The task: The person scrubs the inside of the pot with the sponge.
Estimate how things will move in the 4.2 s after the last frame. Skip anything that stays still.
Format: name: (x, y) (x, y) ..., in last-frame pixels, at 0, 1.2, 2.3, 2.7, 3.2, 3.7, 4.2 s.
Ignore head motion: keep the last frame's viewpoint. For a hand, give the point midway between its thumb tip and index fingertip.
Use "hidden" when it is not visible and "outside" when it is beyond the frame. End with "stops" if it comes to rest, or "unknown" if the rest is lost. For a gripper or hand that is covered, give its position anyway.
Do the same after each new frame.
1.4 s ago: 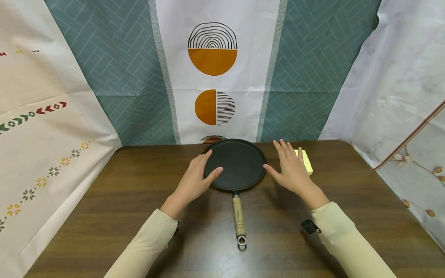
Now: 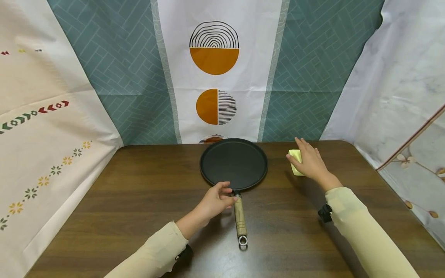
yellow sponge: (301, 162) (301, 162) (298, 160) (289, 156) (274, 154) (258, 153) (246, 156)
left hand: (232, 192) (236, 208) stops

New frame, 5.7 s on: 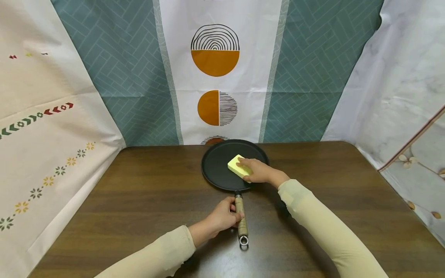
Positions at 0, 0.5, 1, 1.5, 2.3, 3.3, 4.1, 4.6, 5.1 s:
yellow sponge: (241, 168) (240, 170) (237, 173) (232, 174) (224, 175) (217, 171) (215, 165) (215, 162) (216, 159)
right hand: (238, 170) (236, 172) (234, 176) (229, 178) (219, 179) (211, 173) (209, 165) (209, 162) (210, 158)

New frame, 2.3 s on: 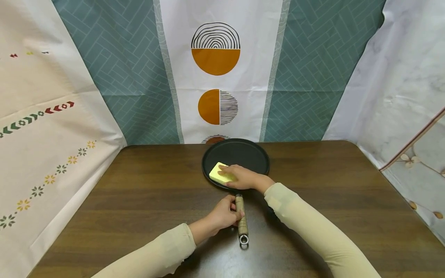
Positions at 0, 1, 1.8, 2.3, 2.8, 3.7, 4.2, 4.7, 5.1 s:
yellow sponge: (224, 174) (217, 170) (215, 164) (216, 161) (216, 158) (227, 152) (233, 151) (240, 150) (244, 151)
right hand: (219, 179) (211, 172) (209, 165) (210, 161) (211, 157) (220, 150) unknown

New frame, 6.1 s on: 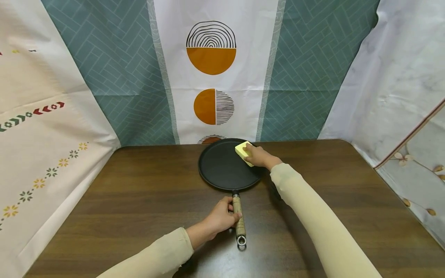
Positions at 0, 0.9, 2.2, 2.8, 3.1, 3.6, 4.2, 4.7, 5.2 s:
yellow sponge: (247, 154) (248, 159) (242, 170) (243, 168) (251, 161) (274, 154) (292, 157) (294, 160) (295, 161)
right hand: (242, 152) (244, 157) (236, 171) (237, 168) (246, 160) (269, 152) (287, 154) (288, 157) (288, 158)

